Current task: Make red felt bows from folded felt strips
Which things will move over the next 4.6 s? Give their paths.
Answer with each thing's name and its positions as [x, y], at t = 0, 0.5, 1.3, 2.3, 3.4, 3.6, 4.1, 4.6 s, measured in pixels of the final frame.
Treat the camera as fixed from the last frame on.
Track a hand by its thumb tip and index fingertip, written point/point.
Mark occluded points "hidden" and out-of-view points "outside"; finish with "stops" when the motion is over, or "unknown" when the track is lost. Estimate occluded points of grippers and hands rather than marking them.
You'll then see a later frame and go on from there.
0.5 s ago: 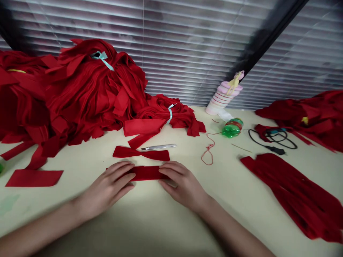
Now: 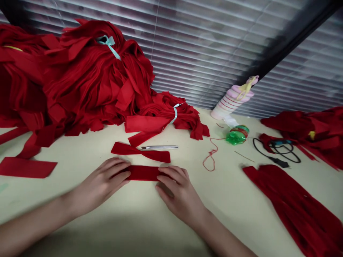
left hand: [124, 180]/[132, 175] [125, 179]/[132, 175] [126, 191]/[134, 184] [133, 212]/[144, 194] [131, 203]/[138, 187] [130, 204]/[137, 191] [130, 203]/[136, 190] [133, 203]/[139, 185]
right hand: [160, 183]/[156, 179] [154, 181]/[150, 171] [169, 176]/[164, 170] [171, 183]/[165, 177] [142, 204]/[134, 198] [141, 204]/[135, 194] [141, 203]/[135, 193] [145, 198]/[138, 184]

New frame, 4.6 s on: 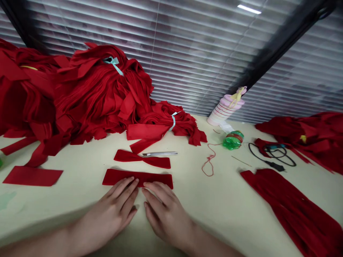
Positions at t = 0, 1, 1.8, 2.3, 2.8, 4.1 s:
left hand: [136, 208]/[142, 190] [136, 206]/[143, 186] [133, 205]/[135, 184] [134, 212]/[132, 181] [134, 210]/[134, 178] [132, 210]/[146, 193]
right hand: [148, 203]/[141, 189] [148, 200]/[144, 185] [160, 189]/[156, 179] [170, 184]/[166, 184] [170, 183]/[167, 179] [146, 189]/[139, 175]

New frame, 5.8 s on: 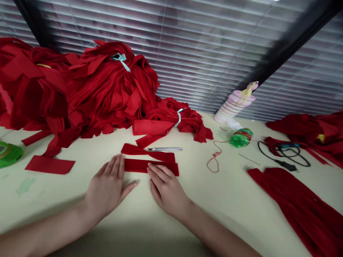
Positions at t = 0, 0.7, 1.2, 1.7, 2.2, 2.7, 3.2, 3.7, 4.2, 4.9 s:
left hand: [138, 183]/[124, 158] [144, 192]/[141, 163] [135, 181]/[111, 157] [142, 195]/[143, 169] [141, 193]/[142, 167] [141, 207]/[150, 179] [140, 205]/[148, 178] [140, 203]/[148, 175] [142, 197]/[148, 172] [147, 163]/[146, 167]
right hand: [151, 181]/[145, 168] [150, 182]/[145, 169] [151, 183]/[144, 170] [151, 184]/[145, 170] [160, 179]/[153, 169] [181, 176]/[175, 172] [179, 175]/[174, 173] [178, 175]/[174, 173] stops

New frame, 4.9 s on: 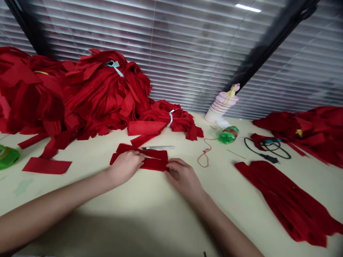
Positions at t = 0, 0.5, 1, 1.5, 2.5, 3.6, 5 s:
left hand: [141, 160]/[140, 165] [140, 159]/[142, 164] [141, 160]/[141, 164] [141, 157]/[143, 156] [143, 162]/[144, 160] [142, 161]/[144, 160] [138, 160]/[142, 157]

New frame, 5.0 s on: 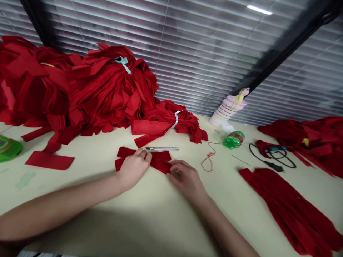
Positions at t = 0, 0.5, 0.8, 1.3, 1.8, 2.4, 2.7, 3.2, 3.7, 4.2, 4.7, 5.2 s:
left hand: [141, 160]/[145, 157] [141, 159]/[145, 158] [140, 164]/[144, 166] [141, 176]/[147, 167] [152, 194]/[147, 168] [146, 191]/[138, 164] [145, 190]/[140, 166] [144, 191]/[141, 165] [144, 190]/[141, 165] [145, 190]/[141, 166] [145, 190]/[142, 166] [144, 191]/[143, 168]
right hand: [171, 173]/[171, 173] [171, 170]/[171, 169] [170, 173]/[167, 174] [167, 177]/[162, 172] [161, 182]/[156, 173] [164, 179]/[165, 162] [159, 184]/[162, 166] [158, 184]/[161, 167] [158, 185]/[160, 167] [157, 186]/[158, 169] stops

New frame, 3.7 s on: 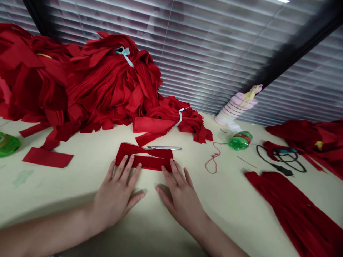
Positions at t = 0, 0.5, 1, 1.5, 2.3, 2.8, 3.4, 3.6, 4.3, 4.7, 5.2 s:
left hand: [145, 192]/[142, 165] [145, 192]/[142, 165] [146, 192]/[143, 166] [145, 193]/[144, 168] [146, 193]/[145, 169] [145, 193]/[146, 169] [145, 194]/[150, 177] [145, 194]/[150, 178] [145, 193]/[151, 177] [142, 195]/[152, 184] [146, 168]/[149, 167]
right hand: [159, 186]/[162, 167] [158, 188]/[159, 169] [159, 186]/[159, 169] [159, 187]/[158, 169] [160, 185]/[160, 168] [174, 175]/[172, 171] [172, 176]/[170, 171] [172, 176]/[170, 171] [171, 176]/[169, 173] [173, 174]/[170, 168] [156, 166]/[153, 167]

